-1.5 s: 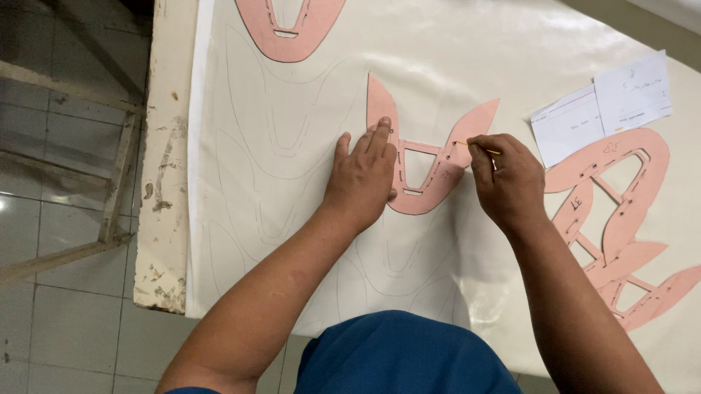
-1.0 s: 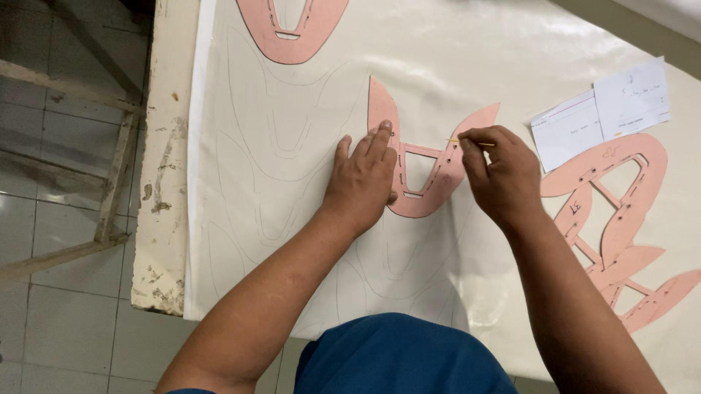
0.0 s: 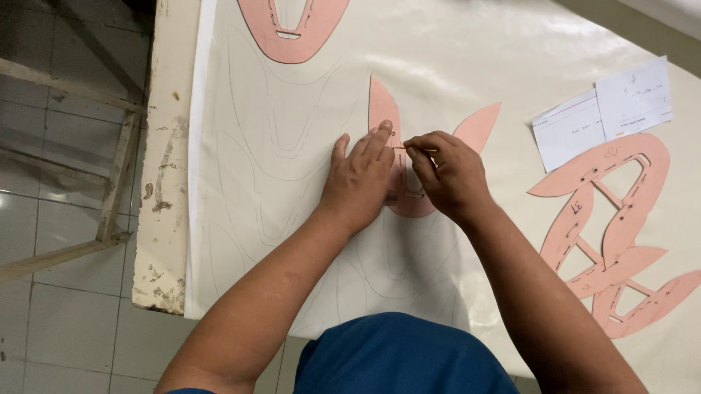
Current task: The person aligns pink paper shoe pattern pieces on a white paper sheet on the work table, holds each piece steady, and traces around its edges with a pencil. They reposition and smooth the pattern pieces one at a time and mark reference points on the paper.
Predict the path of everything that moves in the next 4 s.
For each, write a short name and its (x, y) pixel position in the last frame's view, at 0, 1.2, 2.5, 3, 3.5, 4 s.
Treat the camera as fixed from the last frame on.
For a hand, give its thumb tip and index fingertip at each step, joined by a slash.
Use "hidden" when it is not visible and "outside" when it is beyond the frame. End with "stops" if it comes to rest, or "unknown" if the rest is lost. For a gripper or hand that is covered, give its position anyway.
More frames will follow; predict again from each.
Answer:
pink shoe pattern marked 39: (423, 151) (370, 199) (441, 61) stops
thin yellow pencil: (414, 149) (434, 215) (525, 62) (523, 55) stops
left hand: (391, 195)/(386, 160) (380, 244)/(367, 207) (394, 95)/(390, 42) stops
right hand: (413, 150)/(411, 146) (425, 221)/(418, 206) (497, 73)/(520, 36) (499, 71)/(521, 31) (500, 65)/(519, 22) (497, 71)/(519, 26)

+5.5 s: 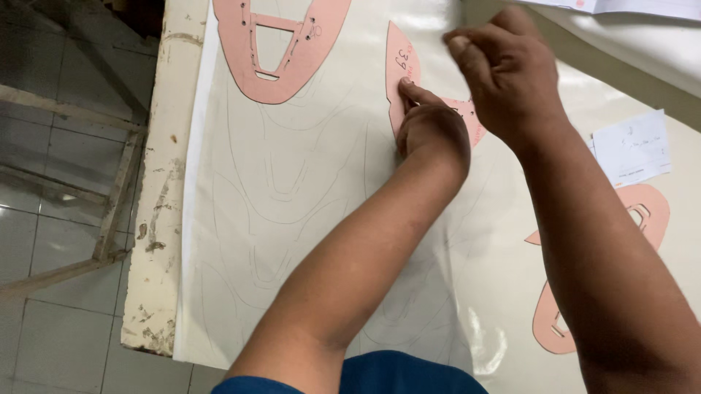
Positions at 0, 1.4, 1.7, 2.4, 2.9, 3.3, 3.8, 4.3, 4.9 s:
thin yellow pencil: (457, 42) (412, 23) (440, 88) (453, 94) (446, 123) (480, 106) (492, 95) (496, 87) (550, 39)
left hand: (443, 136)/(428, 86) (431, 123)/(403, 80) (414, 125)/(406, 101) (407, 132)/(413, 104) (409, 127)/(415, 105) (408, 135)/(418, 102) (409, 145)/(450, 101) (405, 150)/(451, 102) (403, 150)/(451, 103)
right hand: (461, 57)/(460, 52) (424, 11)/(423, 18) (442, 79)/(447, 81) (448, 90)/(447, 92) (443, 124)/(440, 121) (475, 108)/(475, 106) (490, 91)/(485, 96) (490, 82)/(493, 87) (550, 33)/(545, 39)

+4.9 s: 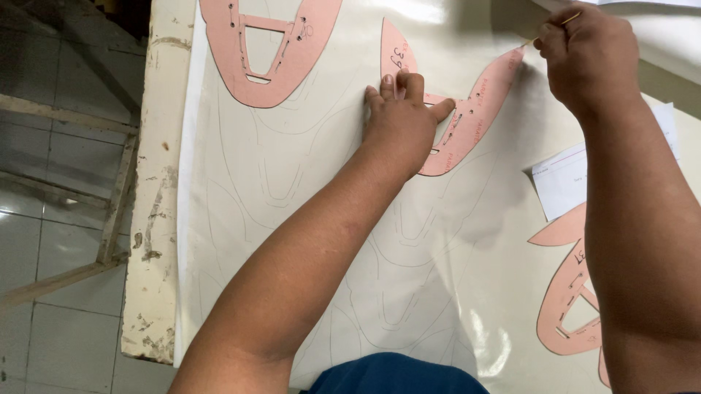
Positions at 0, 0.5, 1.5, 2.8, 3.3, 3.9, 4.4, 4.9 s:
thin yellow pencil: (551, 30) (528, 94) (471, 151) (496, 127) (493, 127) (504, 93) (403, 145) (403, 78)
left hand: (401, 148)/(450, 99) (402, 140)/(450, 98) (406, 119)/(410, 95) (403, 155)/(412, 92) (405, 154)/(412, 90) (419, 144)/(420, 110) (463, 144)/(461, 107) (449, 159)/(448, 128)
right hand: (551, 24)/(546, 30) (519, 95)/(523, 95) (473, 158)/(471, 154) (478, 141)/(495, 107) (476, 140)/(494, 106) (488, 106)/(492, 86) (403, 138)/(404, 141) (398, 68)/(401, 68)

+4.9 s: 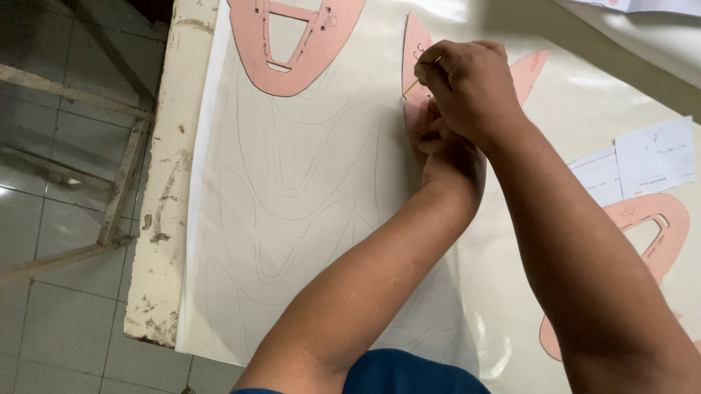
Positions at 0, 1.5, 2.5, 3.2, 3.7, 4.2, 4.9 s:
thin yellow pencil: (422, 77) (519, 114) (520, 119) (520, 120) (519, 120) (460, 111) (445, 125)
left hand: (460, 162)/(461, 131) (416, 153)/(404, 82) (415, 156)/(404, 84) (414, 152)/(404, 80) (414, 158)/(414, 77) stops
right hand: (418, 65)/(420, 66) (490, 132)/(520, 93) (490, 138)/(518, 101) (490, 138)/(518, 102) (491, 139)/(517, 105) (461, 110)/(456, 108) (444, 125)/(447, 123)

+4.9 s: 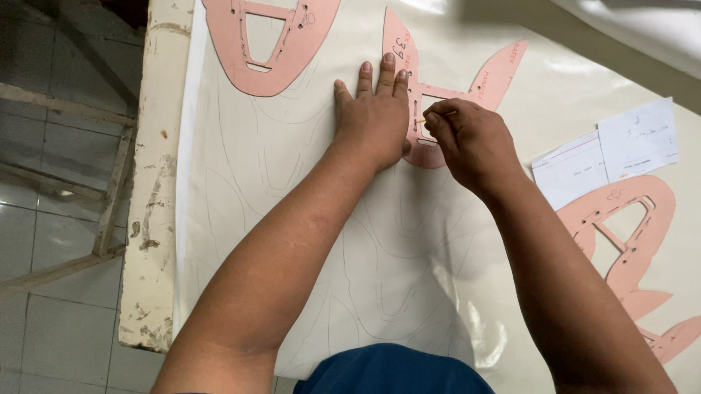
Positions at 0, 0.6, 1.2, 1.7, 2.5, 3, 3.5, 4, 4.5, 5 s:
pink shoe pattern marked 39: (440, 93) (440, 93) (440, 93) (440, 93) (440, 93) (440, 93) (440, 93) (440, 93) (440, 93) (380, 230)
thin yellow pencil: (430, 118) (432, 142) (461, 131) (481, 107) (497, 93) (505, 84) (440, 71) (440, 80) (469, 81) (526, 279)
left hand: (403, 147)/(401, 70) (403, 147)/(400, 70) (402, 147)/(399, 70) (401, 147)/(399, 70) (401, 146)/(398, 70) (399, 147)/(398, 71) (399, 146)/(399, 71) (395, 143)/(398, 70) (402, 144)/(398, 67) (351, 272)/(332, 216)
right hand: (430, 118)/(433, 116) (434, 145)/(437, 140) (463, 130)/(464, 128) (477, 104)/(479, 105) (493, 89)/(493, 93) (503, 79)/(500, 82) (439, 71)/(438, 68) (435, 78)/(434, 78) (455, 85)/(448, 88) (517, 282)/(525, 264)

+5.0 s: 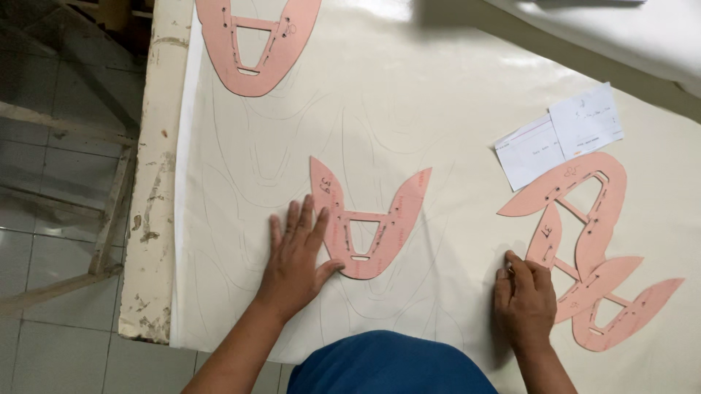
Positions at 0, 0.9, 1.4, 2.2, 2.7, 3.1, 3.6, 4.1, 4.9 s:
pink shoe pattern marked 39: (366, 217) (364, 202) (280, 178) stops
thin yellow pencil: (509, 266) (513, 248) (516, 247) (429, 297) (436, 280) (394, 381) (442, 324) (444, 305) (414, 297)
large glossy white sheet: (421, 192) (421, 192) (421, 192) (421, 192) (395, 241) (399, 248) (405, 257) (410, 256) (412, 237)
left hand: (341, 264)/(321, 210) (332, 263)/(340, 232) (294, 252)/(283, 220) (288, 253)/(277, 219) (288, 246)/(275, 213) (287, 241)/(275, 209) (288, 224)/(276, 189) (290, 214)/(280, 182) (287, 241)/(276, 210)
right hand: (501, 269)/(507, 251) (505, 251)/(511, 238) (509, 249)/(514, 237) (427, 291)/(410, 289) (427, 277)/(417, 274) (405, 380)/(391, 369) (440, 324)/(448, 299) (440, 308)/(449, 282) (402, 298)/(394, 289)

